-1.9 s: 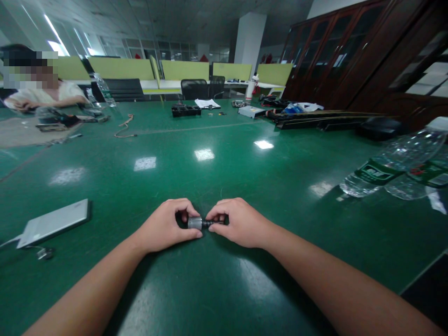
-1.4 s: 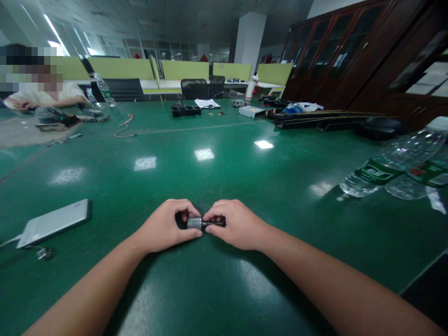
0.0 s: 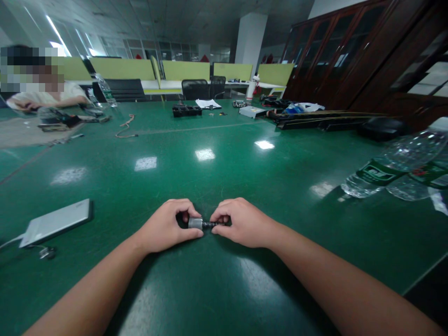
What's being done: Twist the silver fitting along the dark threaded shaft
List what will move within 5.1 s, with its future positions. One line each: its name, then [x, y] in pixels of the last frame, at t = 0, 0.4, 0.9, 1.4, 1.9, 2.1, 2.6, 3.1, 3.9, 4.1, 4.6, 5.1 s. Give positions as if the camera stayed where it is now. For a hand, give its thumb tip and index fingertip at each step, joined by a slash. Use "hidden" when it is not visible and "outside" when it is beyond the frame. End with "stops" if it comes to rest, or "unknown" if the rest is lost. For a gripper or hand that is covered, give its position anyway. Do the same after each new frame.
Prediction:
black coil spring: [216, 224] [219, 223] [221, 224] [227, 222] [234, 219] [231, 220] [218, 223] [213, 225] [214, 225] [215, 225] [219, 224] [227, 223]
right hand: [215, 230]/[211, 227] [217, 230]/[213, 226] [220, 229]/[215, 227] [224, 229]/[220, 225] [232, 226]/[227, 223] [227, 228]/[223, 224] [217, 228]/[211, 224] [208, 231]/[204, 226] [211, 231]/[206, 227] [213, 231]/[207, 228] [217, 230]/[213, 227] [224, 229]/[221, 226]

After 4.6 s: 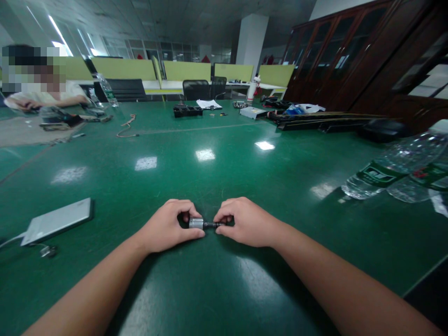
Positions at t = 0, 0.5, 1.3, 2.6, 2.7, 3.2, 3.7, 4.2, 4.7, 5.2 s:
black coil spring: [221, 224] [228, 222] [217, 223] [214, 224] [214, 224] [218, 224] [224, 222] [235, 220] [232, 221] [215, 222]
right hand: [219, 230]/[214, 227] [226, 228]/[222, 226] [217, 228]/[213, 225] [212, 230]/[208, 226] [213, 229]/[208, 226] [218, 230]/[213, 227] [223, 229]/[218, 226] [234, 226]/[228, 223] [230, 228]/[224, 224] [210, 227]/[205, 223]

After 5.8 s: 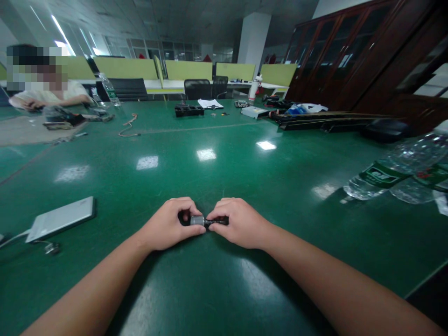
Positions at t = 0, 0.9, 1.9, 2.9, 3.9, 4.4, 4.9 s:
black coil spring: [216, 221] [223, 222] [233, 220] [214, 222] [221, 223] [228, 222] [237, 219]
right hand: [210, 227]/[205, 224] [220, 228]/[216, 224] [231, 227]/[226, 225] [208, 230]/[204, 224] [219, 229]/[214, 225] [223, 228]/[220, 225] [235, 225]/[230, 223]

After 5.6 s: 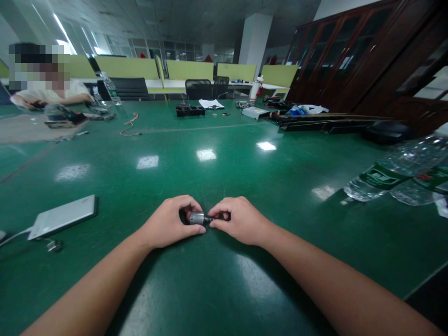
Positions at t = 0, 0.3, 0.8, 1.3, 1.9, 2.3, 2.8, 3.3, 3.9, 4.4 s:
black coil spring: [216, 218] [216, 219] [216, 220] [217, 220] [225, 219] [235, 218] [228, 219] [216, 220] stops
right hand: [211, 224]/[206, 220] [210, 224]/[205, 219] [212, 224]/[207, 221] [215, 225]/[210, 222] [222, 225]/[218, 222] [235, 224]/[230, 223] [226, 224]/[221, 221] [212, 226]/[208, 222] [213, 227]/[209, 224] [217, 228]/[213, 225]

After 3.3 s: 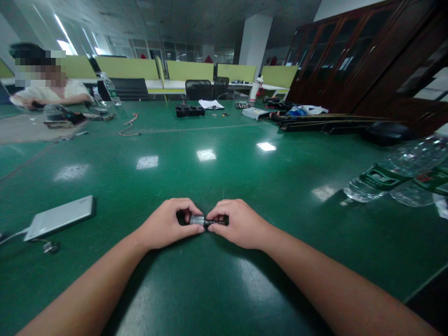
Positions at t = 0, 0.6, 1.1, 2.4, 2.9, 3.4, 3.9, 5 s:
black coil spring: [215, 221] [215, 223] [216, 223] [219, 223] [219, 223] [219, 223] [224, 223] [216, 221]
right hand: [210, 228]/[206, 224] [212, 228]/[208, 226] [215, 230]/[212, 226] [217, 229]/[215, 226] [217, 229]/[215, 226] [218, 229]/[215, 226] [222, 229]/[219, 226] [211, 225]/[206, 222]

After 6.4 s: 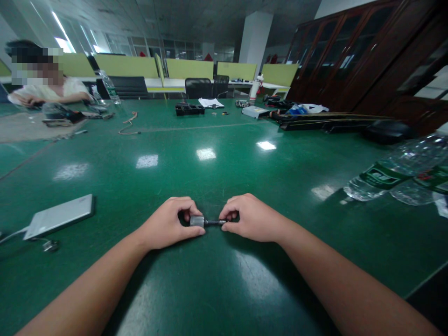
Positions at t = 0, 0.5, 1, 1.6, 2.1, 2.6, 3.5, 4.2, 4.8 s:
black coil spring: [227, 221] [238, 215] [227, 220] [215, 222] [215, 223] [217, 224] [233, 221] [230, 222] [215, 223]
right hand: [224, 227]/[220, 224] [237, 221]/[232, 217] [223, 226]/[218, 222] [209, 229]/[205, 226] [212, 230]/[207, 226] [215, 230]/[210, 226] [230, 227]/[225, 225] [226, 228]/[221, 225] [210, 228]/[204, 225]

